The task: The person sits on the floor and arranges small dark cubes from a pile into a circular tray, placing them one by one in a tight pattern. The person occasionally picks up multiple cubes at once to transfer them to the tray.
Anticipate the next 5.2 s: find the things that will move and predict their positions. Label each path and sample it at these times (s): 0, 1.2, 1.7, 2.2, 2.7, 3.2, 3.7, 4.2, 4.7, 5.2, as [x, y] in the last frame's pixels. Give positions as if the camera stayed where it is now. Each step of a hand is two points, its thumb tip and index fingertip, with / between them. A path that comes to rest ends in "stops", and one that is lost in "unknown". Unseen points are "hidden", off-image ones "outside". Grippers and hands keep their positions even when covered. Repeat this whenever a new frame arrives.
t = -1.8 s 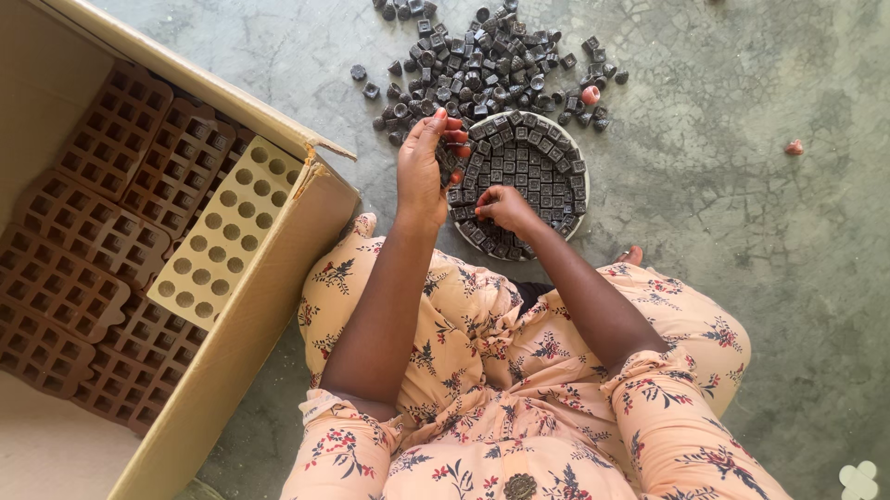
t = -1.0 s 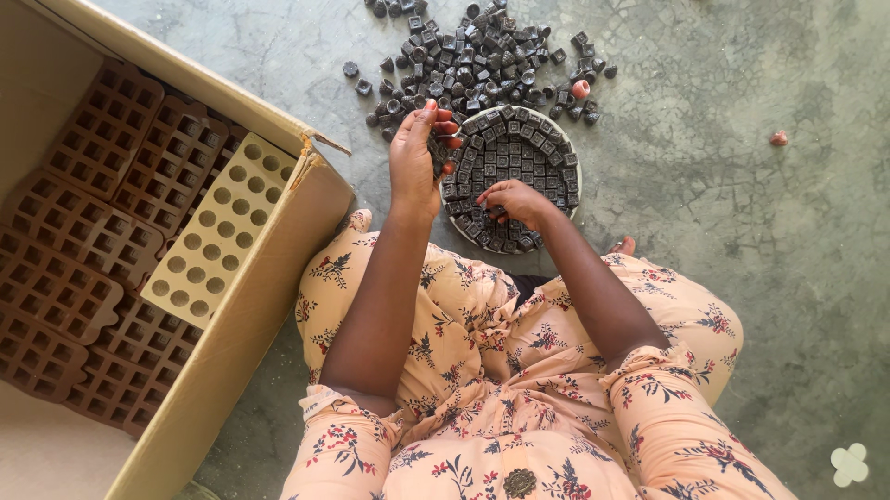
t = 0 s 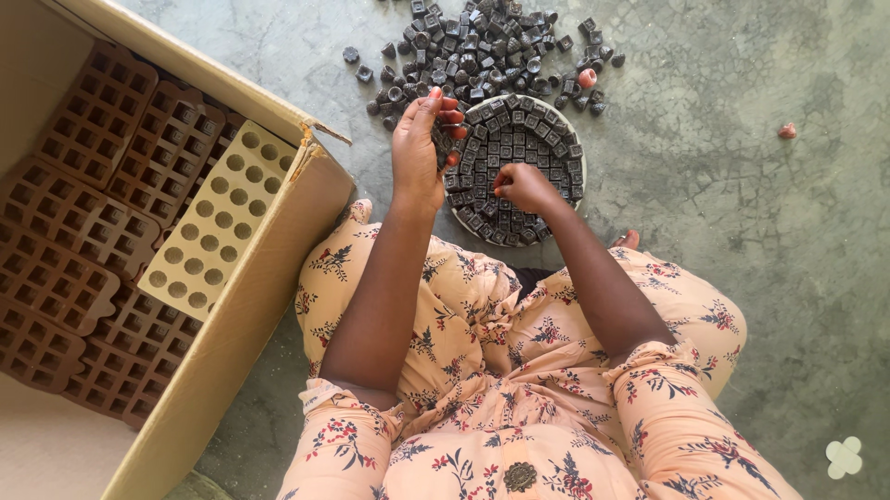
handful of dark cubes: [442, 143] [444, 143] [444, 143] [451, 143] [460, 148] [468, 149] [476, 161] [496, 190] [497, 189] [474, 162]
small dark cube: hidden hidden hidden hidden hidden hidden hidden hidden [511, 179] [530, 207]
left hand: [432, 93]/[447, 104] [436, 94]/[451, 105] [433, 95]/[448, 106] [440, 97]/[454, 104] [448, 102]/[462, 108] [458, 103]/[471, 112] [470, 114]/[490, 124] [503, 134]/[517, 166] [504, 134]/[521, 169] [471, 111]/[498, 136]
right hand: [496, 192]/[496, 187] [478, 207]/[484, 198] [485, 195]/[491, 196] [512, 203]/[505, 199] [510, 217]/[506, 209] [506, 219]/[503, 213] [522, 174]/[523, 171] [517, 188]/[510, 168] [525, 189]/[511, 170] [524, 209]/[521, 202]

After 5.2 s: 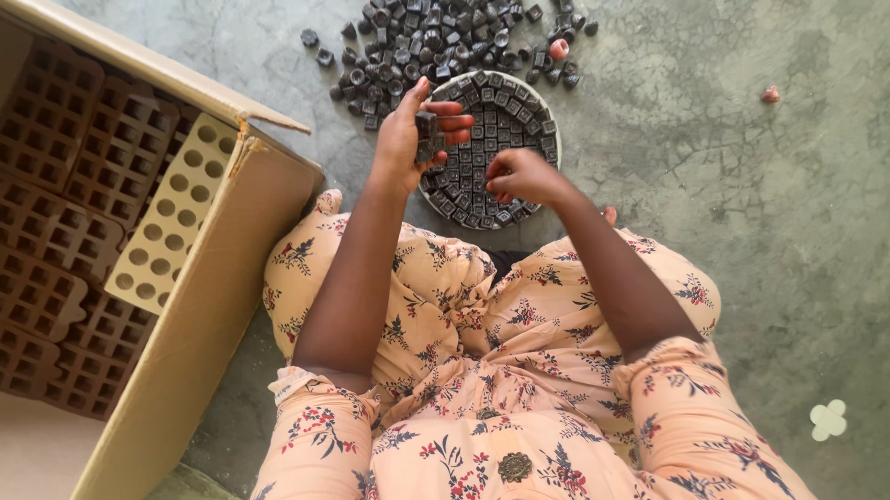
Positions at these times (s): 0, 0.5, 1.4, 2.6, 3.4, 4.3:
handful of dark cubes: [428, 136] [432, 142] [446, 146] [437, 152] [438, 154] hidden
small dark cube: [495, 183] [486, 203] hidden hidden hidden hidden
small dark cube: hidden hidden hidden hidden [438, 154] [538, 153]
left hand: [419, 82]/[452, 108] [424, 85]/[456, 112] [442, 100]/[467, 125] [423, 84]/[457, 110] [428, 90]/[458, 113] [500, 171]/[489, 186]
right hand: [489, 185]/[486, 179] [490, 201]/[479, 198] [497, 137]/[500, 131] [501, 202]/[492, 203] [497, 199]/[496, 195] [530, 171]/[524, 152]

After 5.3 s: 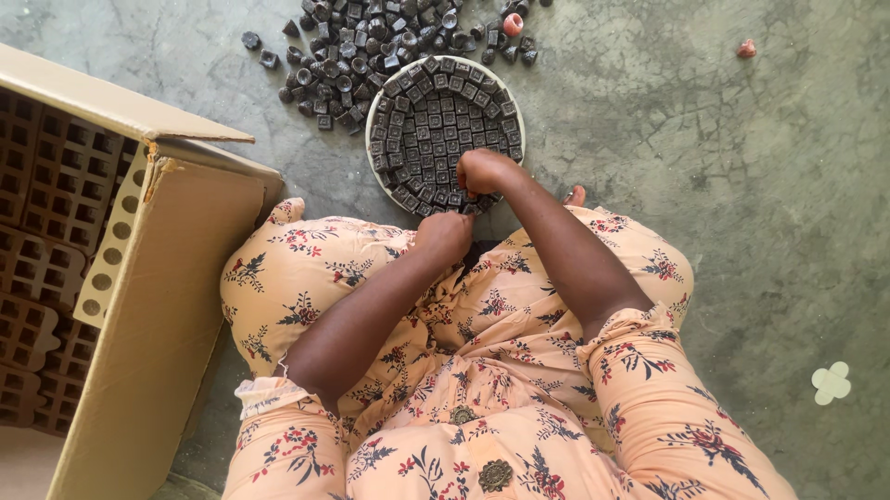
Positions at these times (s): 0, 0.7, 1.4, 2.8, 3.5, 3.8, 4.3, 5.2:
left hand: [467, 223]/[463, 229] [464, 231]/[464, 230] [431, 133]/[443, 149] [441, 118]/[450, 127] [459, 202]/[458, 201] [459, 201]/[457, 199] [437, 173]/[452, 160] [365, 101]/[375, 106]
right hand: [477, 194]/[464, 188] [474, 198]/[468, 190] [448, 172]/[445, 159] [489, 183]/[474, 181] [484, 187]/[473, 182] [485, 187]/[473, 181] [497, 172]/[491, 158] [453, 43]/[469, 27]

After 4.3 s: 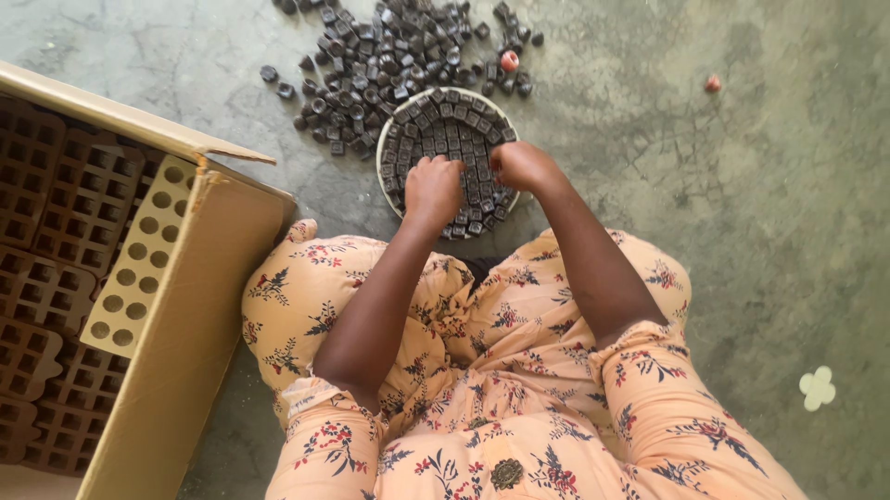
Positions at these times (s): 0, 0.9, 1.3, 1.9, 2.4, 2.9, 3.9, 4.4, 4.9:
left hand: [450, 181]/[463, 169] [396, 107]/[402, 114] [397, 102]/[404, 106] [409, 101]/[411, 107] [410, 104]/[413, 107] [410, 104]/[412, 108] [369, 93]/[388, 95] stops
right hand: [501, 183]/[495, 171] [457, 71]/[471, 57] [488, 44]/[486, 31] [469, 39]/[447, 7] [462, 45]/[441, 29] [449, 61]/[447, 32] [457, 6]/outside [453, 28]/[445, 11] outside

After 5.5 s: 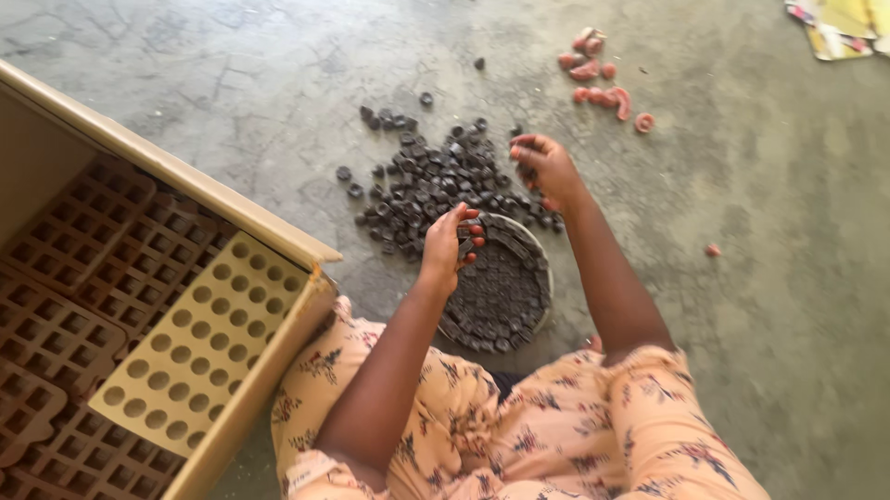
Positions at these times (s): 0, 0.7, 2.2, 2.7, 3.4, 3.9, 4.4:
handful of dark cubes: [466, 243] [524, 286] [481, 251] stops
left hand: [459, 206]/[473, 214] [517, 254]/[544, 266] [464, 216]/[498, 220] stops
right hand: [518, 153]/[517, 148] [561, 260]/[554, 247] [530, 273]/[532, 260] [535, 279]/[535, 269] [534, 276]/[530, 267] stops

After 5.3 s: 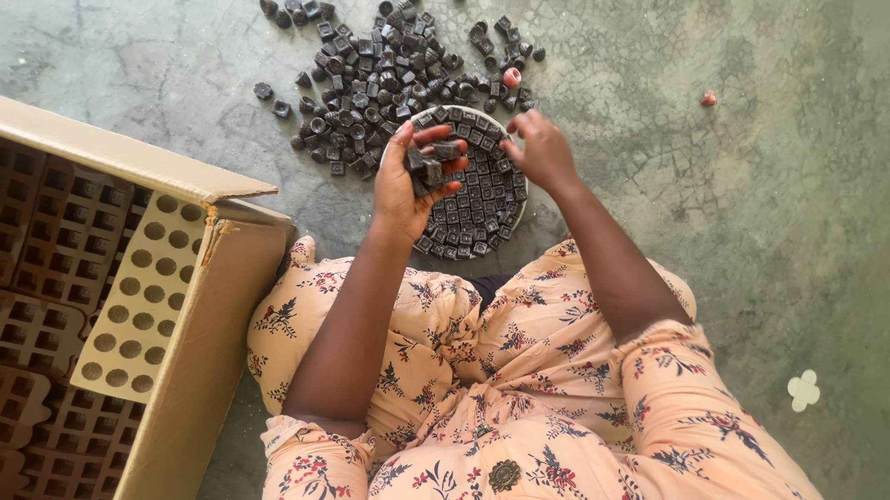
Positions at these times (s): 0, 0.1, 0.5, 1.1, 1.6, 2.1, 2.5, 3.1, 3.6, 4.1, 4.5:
handful of dark cubes: [428, 165] [434, 168] [448, 182] [441, 170] [436, 170] [437, 171] [437, 171] [442, 175] [438, 173] [430, 170] [433, 167]
small dark cube: [446, 150] [449, 156] [463, 164] [507, 154] [502, 171] [496, 172] [497, 174] hidden hidden hidden hidden
small dark cube: hidden hidden [458, 185] [460, 172] [457, 170] [459, 171] [459, 171] [463, 176] [475, 169] [498, 185] [500, 189]
left hand: [402, 128]/[444, 132] [410, 131]/[450, 136] [431, 137]/[465, 154] [421, 128]/[457, 137] [415, 125]/[454, 133] [416, 124]/[455, 133] [416, 126]/[455, 134] [425, 129]/[457, 141] [423, 128]/[455, 139] [411, 123]/[448, 132] [414, 122]/[452, 130]
right hand: [503, 144]/[512, 135] [496, 140]/[506, 133] [481, 163]/[458, 152] [503, 169]/[508, 151] [507, 189]/[503, 173] [501, 188]/[492, 173] [498, 186]/[494, 169] [465, 194]/[455, 163] [487, 180]/[481, 161] [513, 187]/[493, 185] [513, 189]/[490, 186]

